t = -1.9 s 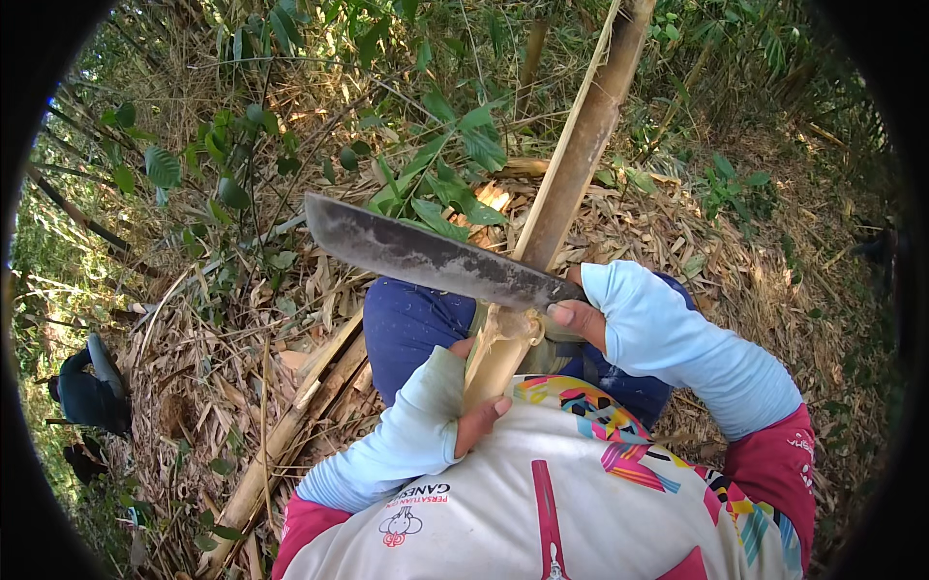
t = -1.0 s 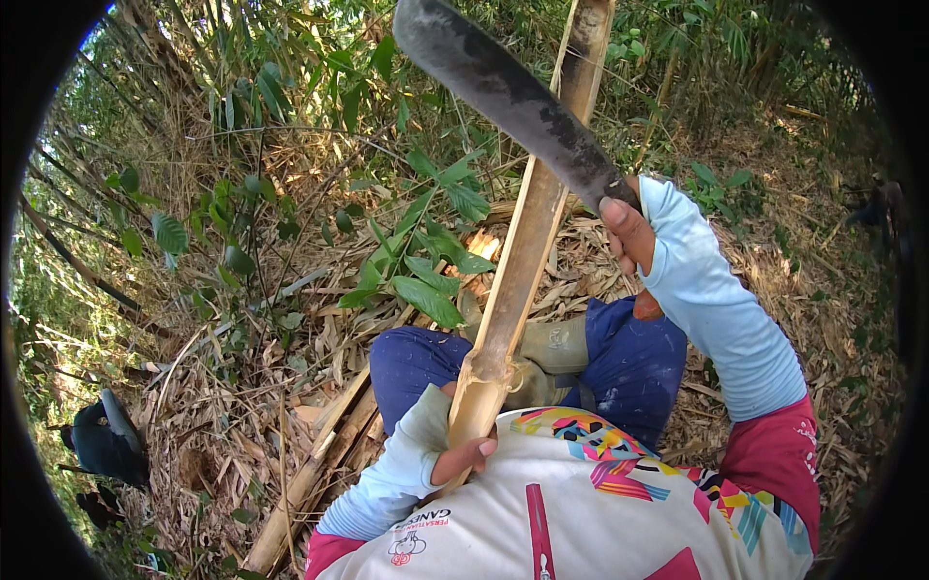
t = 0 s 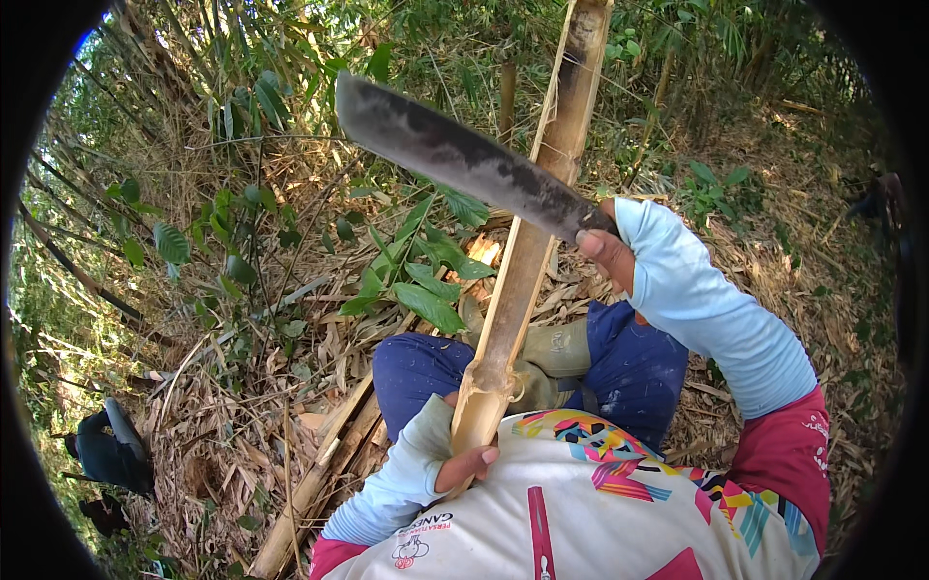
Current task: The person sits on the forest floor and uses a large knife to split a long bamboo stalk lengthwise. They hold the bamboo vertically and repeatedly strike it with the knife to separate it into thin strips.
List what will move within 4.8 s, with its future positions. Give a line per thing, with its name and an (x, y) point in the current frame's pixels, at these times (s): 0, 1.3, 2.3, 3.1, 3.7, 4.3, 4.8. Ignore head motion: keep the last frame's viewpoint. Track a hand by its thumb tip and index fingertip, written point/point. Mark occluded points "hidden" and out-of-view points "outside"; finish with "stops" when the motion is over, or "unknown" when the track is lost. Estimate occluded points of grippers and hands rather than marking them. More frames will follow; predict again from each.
machete with wooden handle: (486, 171) (472, 222) (439, 256) (508, 123) (506, 130) (496, 140) (503, 141)
right hand: (576, 240)/(603, 246) (563, 292)/(587, 298) (534, 317)/(568, 317) (576, 203)/(585, 231) (579, 229)/(588, 253) (582, 229)/(600, 247) (577, 233)/(594, 259)

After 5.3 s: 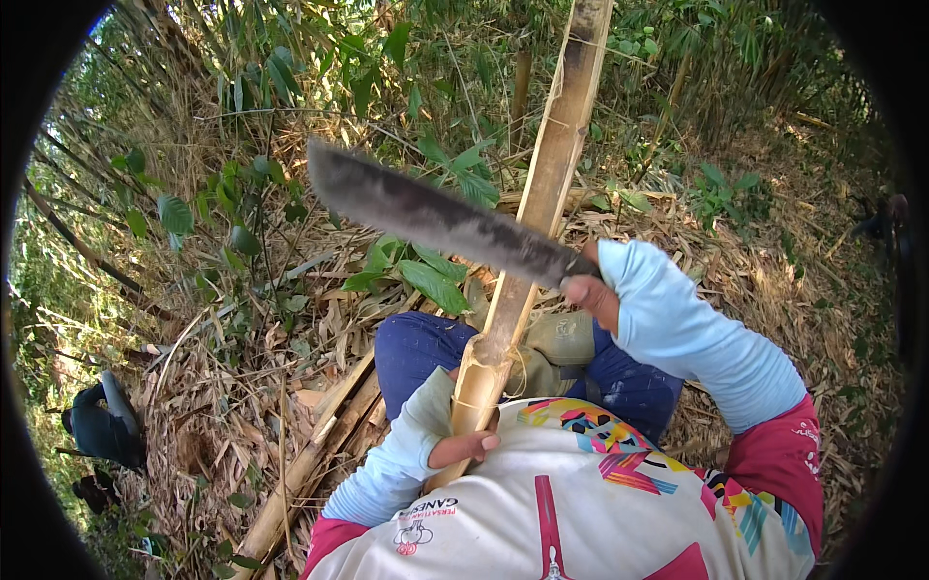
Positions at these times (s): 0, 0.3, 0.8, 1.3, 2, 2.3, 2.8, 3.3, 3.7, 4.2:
machete with wooden handle: (462, 229) (462, 228) (435, 303) (524, 126) (544, 93) (537, 96) (479, 178) (472, 188) (426, 293) (527, 183)
split bamboo stalk: (534, 235) (529, 235) (522, 235) (524, 238) (534, 234) (539, 236) (531, 236) (521, 241) (515, 240) (469, 229)
left hand: (496, 437)/(490, 384) (492, 440)/(486, 383) (491, 440)/(480, 379) (485, 442)/(485, 373) (483, 449)/(488, 379) (485, 450)/(493, 379) (486, 445)/(488, 371) (484, 437)/(488, 388) (480, 433)/(481, 395) (480, 396)/(451, 323)
right hand: (566, 286)/(592, 292) (561, 289)/(582, 292) (539, 328)/(570, 322) (583, 213)/(589, 232) (604, 176)/(610, 197) (596, 188)/(603, 208) (565, 255)/(572, 256) (555, 275)/(578, 287) (528, 334)/(554, 327) (508, 328)/(516, 281)

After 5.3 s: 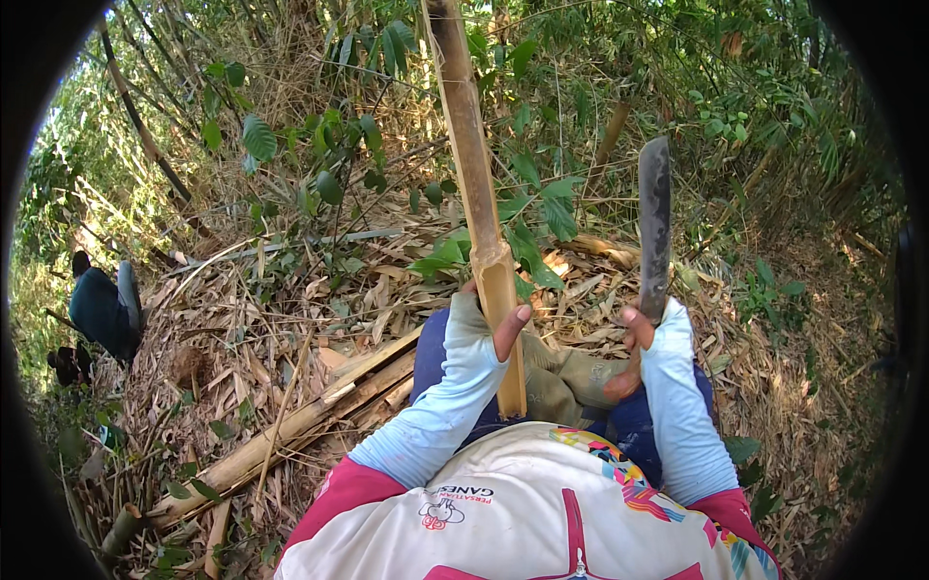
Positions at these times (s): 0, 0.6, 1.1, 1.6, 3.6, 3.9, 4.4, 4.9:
machete with wooden handle: (653, 254) (604, 263) (591, 301) (570, 320) (625, 318) (625, 341) (659, 325) (673, 325)
split bamboo stalk: (478, 196) (391, 200) (402, 291) (417, 340) (383, 223) (458, 200) (473, 201) (464, 198)
left hand: (526, 308)/(493, 279) (495, 241)/(470, 236) (412, 309)/(374, 289) (422, 345)/(417, 325) (379, 195)/(392, 196) (463, 196)/(472, 195) (489, 210)/(491, 209) (469, 206)/(474, 202)
right hand: (626, 313)/(635, 309) (572, 331)/(589, 316) (584, 364)/(595, 348) (582, 373)/(590, 357) (612, 385)/(620, 367) (607, 423)/(609, 407) (622, 402)/(643, 376) (647, 385)/(662, 373)

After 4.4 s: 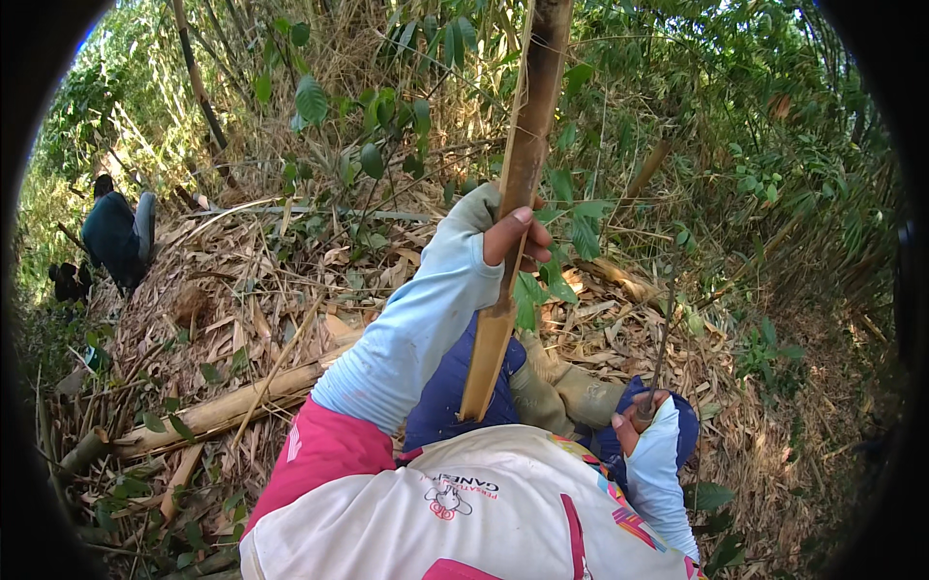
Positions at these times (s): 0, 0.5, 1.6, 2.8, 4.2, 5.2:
machete with wooden handle: (660, 352) (673, 358) (637, 356) (626, 359) (653, 271) (593, 209)
split bamboo stalk: (517, 196) (509, 192) (399, 207) (423, 226) (461, 206) (489, 199)
left hand: (530, 206)/(530, 208) (513, 199)/(516, 199) (402, 196)/(420, 206) (418, 193)/(425, 176) (475, 194)/(481, 191) (509, 192)/(504, 214)
right hand: (613, 419)/(637, 399) (638, 411)/(653, 402) (617, 419)/(634, 404) (610, 422)/(628, 411) (636, 338)/(654, 327) (612, 290)/(634, 285)

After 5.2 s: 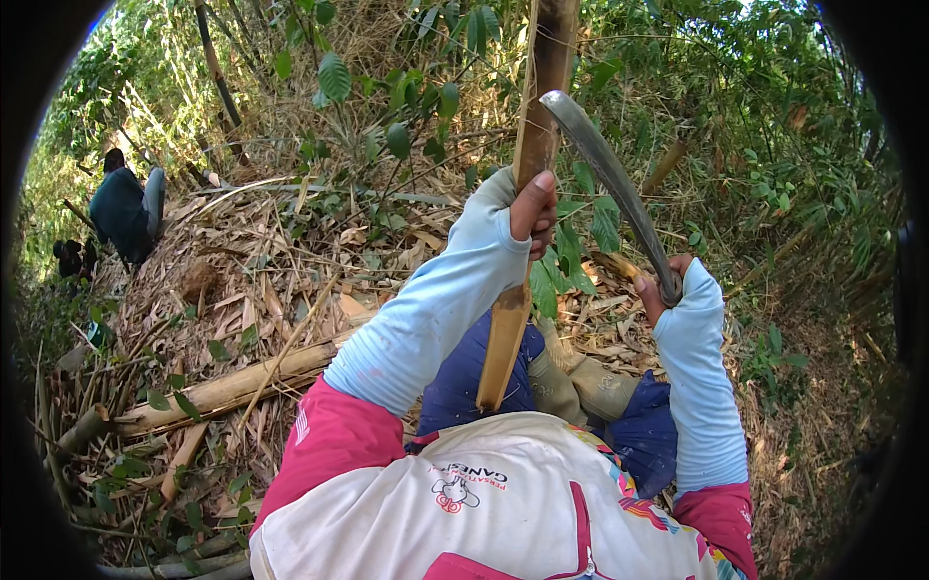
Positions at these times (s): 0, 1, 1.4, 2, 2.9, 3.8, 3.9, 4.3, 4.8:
machete with wooden handle: (627, 200) (500, 241) (497, 246) (505, 254) (513, 269) (591, 227) (586, 222) (582, 218) (553, 249)
split bamboo stalk: (533, 181) (567, 201) (569, 199) (586, 205) (585, 201) (591, 186) (583, 183) (592, 188) (609, 207)
left hand: (554, 175)/(546, 197) (619, 275)/(605, 248) (619, 279)/(602, 249) (637, 287)/(621, 249) (637, 277)/(615, 222) (609, 241)/(601, 215) (599, 232)/(593, 216) (606, 224)/(599, 218) (611, 259)/(588, 229)
right hand: (642, 281)/(663, 278) (631, 255)/(634, 226) (633, 253)/(633, 225) (644, 268)/(645, 226) (632, 255)/(636, 210) (691, 252)/(693, 222) (689, 259)/(694, 231) (658, 276)/(672, 260) (660, 272)/(662, 238)

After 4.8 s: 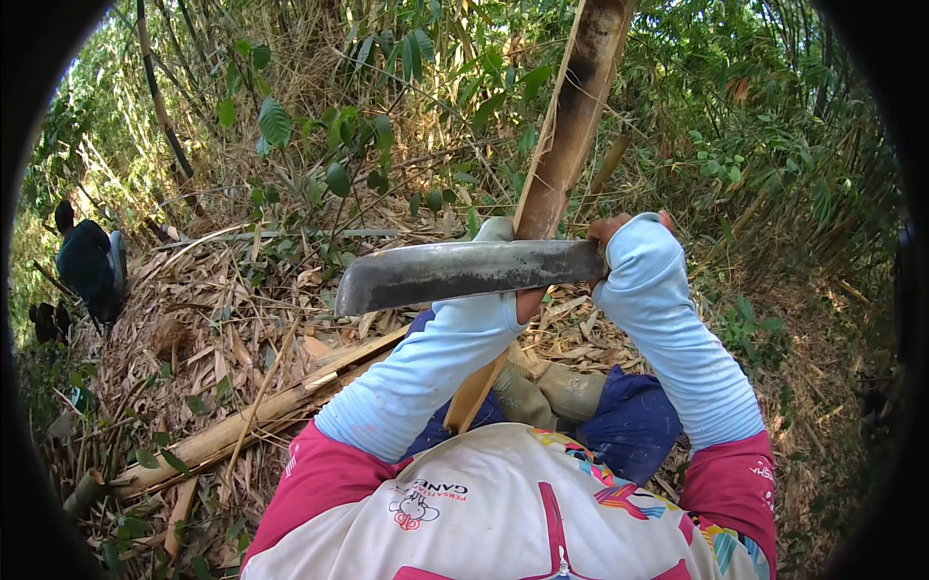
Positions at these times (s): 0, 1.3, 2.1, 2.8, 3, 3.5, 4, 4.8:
machete with wooden handle: (491, 267) (477, 300) (525, 243) (529, 235) (512, 246) (481, 287) (475, 283) (567, 248)
split bamboo stalk: (537, 217) (536, 218) (513, 202) (534, 201) (541, 206) (551, 220) (534, 209) (538, 204)
left hand: (546, 267)/(519, 243) (515, 220)/(520, 230) (526, 247)/(527, 225) (541, 249)/(545, 246) (539, 256)/(538, 251) (552, 263)/(548, 270) (532, 254)/(536, 242) (539, 241)/(546, 254)
right hand: (600, 272)/(598, 238) (592, 261)/(586, 227) (618, 227)/(602, 197) (611, 272)/(611, 240) (606, 268)/(602, 237) (592, 264)/(588, 231) (568, 246)/(557, 213) (638, 237)/(633, 215)

